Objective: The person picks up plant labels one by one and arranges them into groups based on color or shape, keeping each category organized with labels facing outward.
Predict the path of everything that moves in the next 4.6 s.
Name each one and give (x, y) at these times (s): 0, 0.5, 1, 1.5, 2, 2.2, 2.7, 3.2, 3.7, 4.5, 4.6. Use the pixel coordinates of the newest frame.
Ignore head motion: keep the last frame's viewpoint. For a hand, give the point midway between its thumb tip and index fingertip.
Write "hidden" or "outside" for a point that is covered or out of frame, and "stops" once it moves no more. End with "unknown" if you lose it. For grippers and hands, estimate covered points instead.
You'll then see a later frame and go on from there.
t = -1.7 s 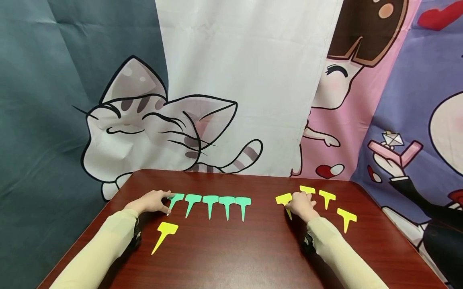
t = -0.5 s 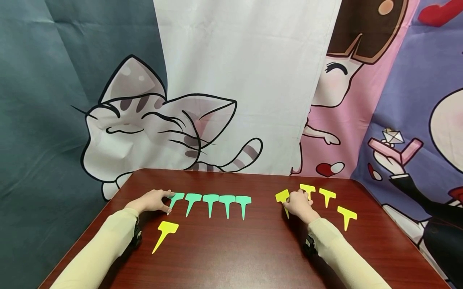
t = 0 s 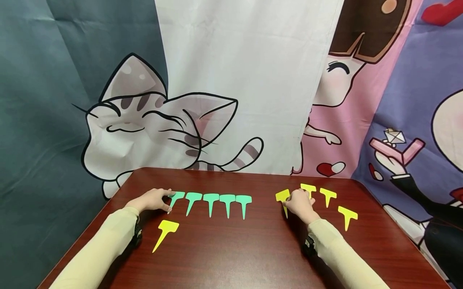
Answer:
yellow T-shaped plant label: (283, 198) (282, 199) (273, 198) (260, 201) (249, 205) (244, 206) (229, 212) (215, 218) (204, 224) (196, 228) (195, 228)
right hand: (285, 206) (285, 207) (275, 206) (262, 209) (249, 213) (245, 216) (229, 222) (216, 227) (205, 235) (200, 235) (199, 235)

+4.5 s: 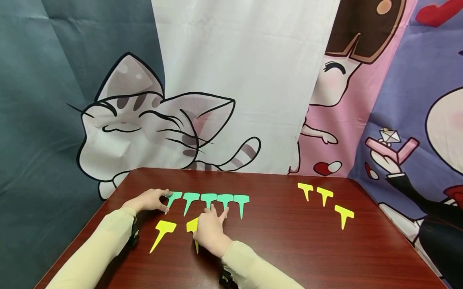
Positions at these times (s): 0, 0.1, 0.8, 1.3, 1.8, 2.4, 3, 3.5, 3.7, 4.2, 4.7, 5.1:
yellow T-shaped plant label: (194, 228) (193, 228) (185, 230) (181, 230) (180, 230) (179, 230) (180, 230) (184, 231) stops
right hand: (198, 235) (196, 235) (186, 236) (183, 235) (181, 235) (181, 235) (183, 235) (189, 230) (193, 224) (211, 209) (239, 201) (255, 197)

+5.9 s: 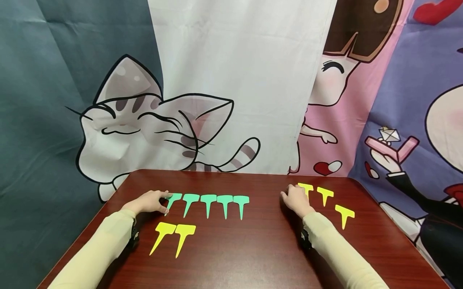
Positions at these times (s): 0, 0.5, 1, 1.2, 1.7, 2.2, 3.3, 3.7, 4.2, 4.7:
yellow T-shaped plant label: (306, 189) (306, 189) (304, 187) (304, 187) (303, 188) (303, 187) (299, 185) (301, 186) (296, 186) (288, 185)
right hand: (285, 193) (298, 192) (309, 196) (310, 195) (312, 194) (310, 197) (302, 197) (303, 196) (301, 199) (292, 197)

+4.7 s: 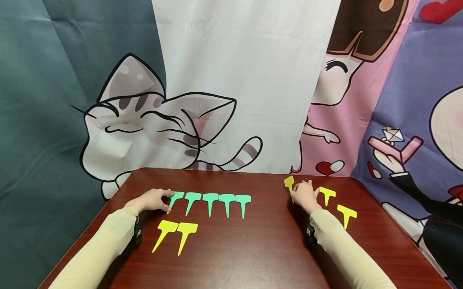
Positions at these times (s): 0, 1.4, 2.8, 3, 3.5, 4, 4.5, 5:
yellow T-shaped plant label: (290, 185) (258, 191) (229, 214) (225, 217) (218, 222) (215, 225) (212, 227) (210, 228)
right hand: (294, 197) (261, 203) (235, 229) (233, 232) (226, 237) (221, 239) (217, 242) (213, 243)

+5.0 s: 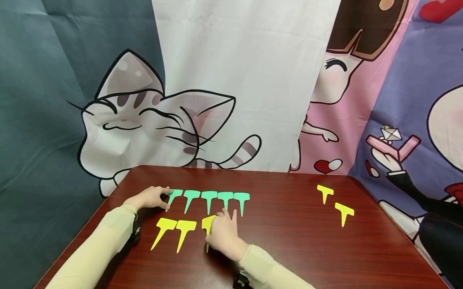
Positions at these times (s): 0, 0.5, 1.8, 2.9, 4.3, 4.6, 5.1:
right hand: (212, 240) (208, 239) (253, 205) (300, 204) (349, 214) stops

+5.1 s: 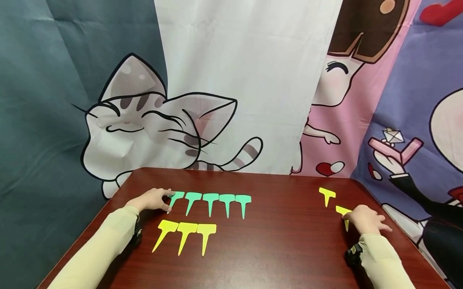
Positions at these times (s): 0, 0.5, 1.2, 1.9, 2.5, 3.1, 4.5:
yellow T-shaped plant label: (344, 214) (342, 213) (337, 211) (333, 210) (332, 209) (320, 206) (279, 207)
right hand: (354, 218) (352, 217) (345, 216) (340, 216) (335, 217) (324, 212) (283, 216)

